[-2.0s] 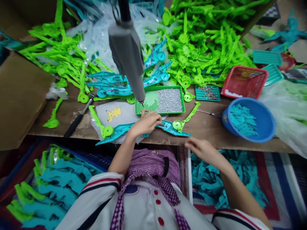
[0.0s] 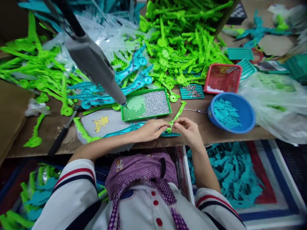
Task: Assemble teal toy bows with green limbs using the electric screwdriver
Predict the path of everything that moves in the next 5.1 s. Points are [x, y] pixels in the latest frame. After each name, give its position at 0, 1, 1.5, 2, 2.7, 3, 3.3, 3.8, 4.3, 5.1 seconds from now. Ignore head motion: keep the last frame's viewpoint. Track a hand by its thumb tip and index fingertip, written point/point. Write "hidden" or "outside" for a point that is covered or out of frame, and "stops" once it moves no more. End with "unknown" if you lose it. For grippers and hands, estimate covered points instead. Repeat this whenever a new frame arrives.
teal toy bow body: [132, 128] [134, 127] [136, 127] [133, 132] [132, 142] [133, 143] [133, 143] [133, 143] [131, 145] [130, 135]
green bow limb half: [176, 118] [178, 117] [179, 115] [176, 122] [175, 123] [175, 123] [175, 123] [173, 126] [172, 128] [177, 123]
left hand: [167, 128]/[172, 128] [171, 128]/[171, 128] [176, 128]/[175, 125] [174, 133]/[174, 125] [174, 131]/[181, 119] [173, 130]/[181, 120] [173, 130]/[181, 120] [175, 117]/[176, 118] [173, 120]/[173, 120] [173, 129]/[174, 127]
right hand: [176, 125]/[176, 124] [173, 128]/[172, 129] [177, 127]/[177, 127] [187, 124]/[187, 125] [181, 118]/[181, 120] [180, 118]/[181, 117] [181, 117]/[180, 114] [180, 118]/[179, 116] [180, 121]/[179, 118] [178, 121]/[179, 118]

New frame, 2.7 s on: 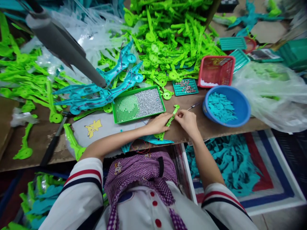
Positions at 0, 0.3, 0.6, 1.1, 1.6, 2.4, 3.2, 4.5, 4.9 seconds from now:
teal toy bow body: [127, 144] [127, 145] [127, 145] [127, 146] [125, 147] [123, 137] [125, 146] stops
green bow limb half: [170, 120] [170, 120] [169, 121] [168, 124] [167, 126] [171, 121] [167, 126] stops
left hand: [169, 128]/[175, 116] [168, 128]/[175, 117] [168, 128]/[176, 116] [169, 114]/[170, 115] [167, 118]/[168, 117] [167, 127]/[169, 125] [166, 129]/[164, 129] [167, 129]/[166, 128] [167, 129]/[166, 126]
right hand: [175, 115]/[175, 117] [175, 114]/[175, 114] [175, 114]/[173, 110] [174, 115]/[173, 113] [174, 118]/[173, 115] [173, 118]/[173, 115] [173, 119]/[173, 115] [173, 123]/[173, 121] [171, 120]/[174, 119]

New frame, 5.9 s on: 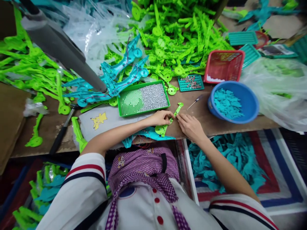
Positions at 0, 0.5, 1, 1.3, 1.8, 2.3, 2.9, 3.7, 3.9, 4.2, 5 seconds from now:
teal toy bow body: [129, 139] [129, 140] [126, 134] [125, 133] [125, 133] [126, 141] [125, 142] [125, 141] [125, 141] [126, 142] [106, 140]
green bow limb half: [171, 119] [171, 120] [171, 120] [170, 121] [170, 121] [171, 120] [170, 120] [171, 120] [170, 120] [169, 121] [161, 121]
left hand: [170, 124]/[174, 120] [165, 122]/[166, 123] [157, 132]/[164, 131] [157, 129]/[164, 130] [153, 136]/[158, 130] [143, 129]/[149, 130] [142, 130]/[149, 134] [143, 129]/[147, 133] [144, 130]/[147, 133] [140, 129]/[149, 131] [118, 105]/[114, 105]
right hand: [179, 122]/[176, 117] [172, 123]/[170, 119] [170, 123]/[169, 120] [170, 122]/[169, 119] [170, 125]/[168, 119] [160, 134]/[153, 128] [161, 138]/[150, 131] [161, 138]/[150, 132] [161, 138]/[150, 132] [166, 136]/[156, 128] [158, 100]/[157, 97]

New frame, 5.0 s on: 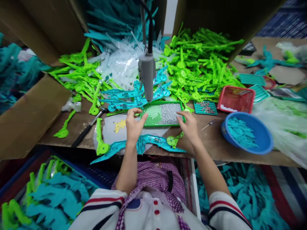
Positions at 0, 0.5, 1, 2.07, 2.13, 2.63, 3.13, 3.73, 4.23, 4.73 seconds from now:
green bow limb half: [179, 137] [179, 137] [179, 137] [179, 137] [179, 137] [179, 137] [183, 131] [181, 134] stops
clear plastic blade: hidden hidden hidden hidden [140, 142] [223, 138] [177, 136] [211, 140] [200, 134] [188, 132]
right hand: [178, 116]/[176, 114] [185, 101]/[183, 100] [169, 100]/[168, 99] [130, 134]/[128, 128] [129, 144]/[128, 139] [207, 135]/[213, 135] [172, 138]/[175, 139] [202, 135]/[208, 132] [194, 134]/[194, 135] [182, 133]/[184, 134]

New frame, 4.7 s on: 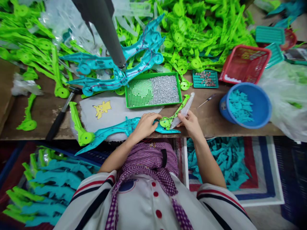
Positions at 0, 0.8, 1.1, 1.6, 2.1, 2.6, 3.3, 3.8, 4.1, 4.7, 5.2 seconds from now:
clear plastic blade: [184, 112] [181, 114] [180, 114] [179, 114] [178, 116] [179, 113] [178, 115] [178, 116] [179, 115] [183, 107] [184, 105]
left hand: [157, 122]/[162, 120] [157, 122]/[163, 119] [157, 122]/[164, 118] [157, 122]/[165, 118] [157, 122]/[164, 118] [157, 122]/[164, 118] [173, 123]/[172, 117] [168, 120]/[172, 118] [167, 120]/[170, 118] [158, 115]/[160, 112] [159, 121]/[166, 125]
right hand: [177, 114]/[179, 113] [183, 108]/[190, 100] [183, 107]/[189, 98] [186, 103]/[185, 100] [186, 101]/[182, 99] [202, 90]/[198, 86] [185, 101]/[181, 98] [186, 100]/[181, 98] [189, 101]/[186, 96] [177, 116]/[173, 116] [170, 122]/[167, 122]

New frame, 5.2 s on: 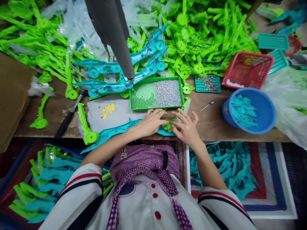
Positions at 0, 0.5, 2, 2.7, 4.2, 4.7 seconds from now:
teal toy bow body: [130, 127] [131, 125] [133, 129] [134, 131] stops
clear plastic blade: [186, 108] [186, 107] [183, 115] stops
green limb cover: hidden hidden hidden [194, 118] [178, 118] [178, 117]
left hand: [161, 123]/[168, 127] [170, 120]/[171, 120] [165, 123]/[169, 121] stops
right hand: [172, 125]/[169, 125] [174, 122]/[168, 123] [221, 48]/[205, 57] [181, 125]/[187, 122] [190, 97]/[189, 96] [190, 97]/[188, 97]

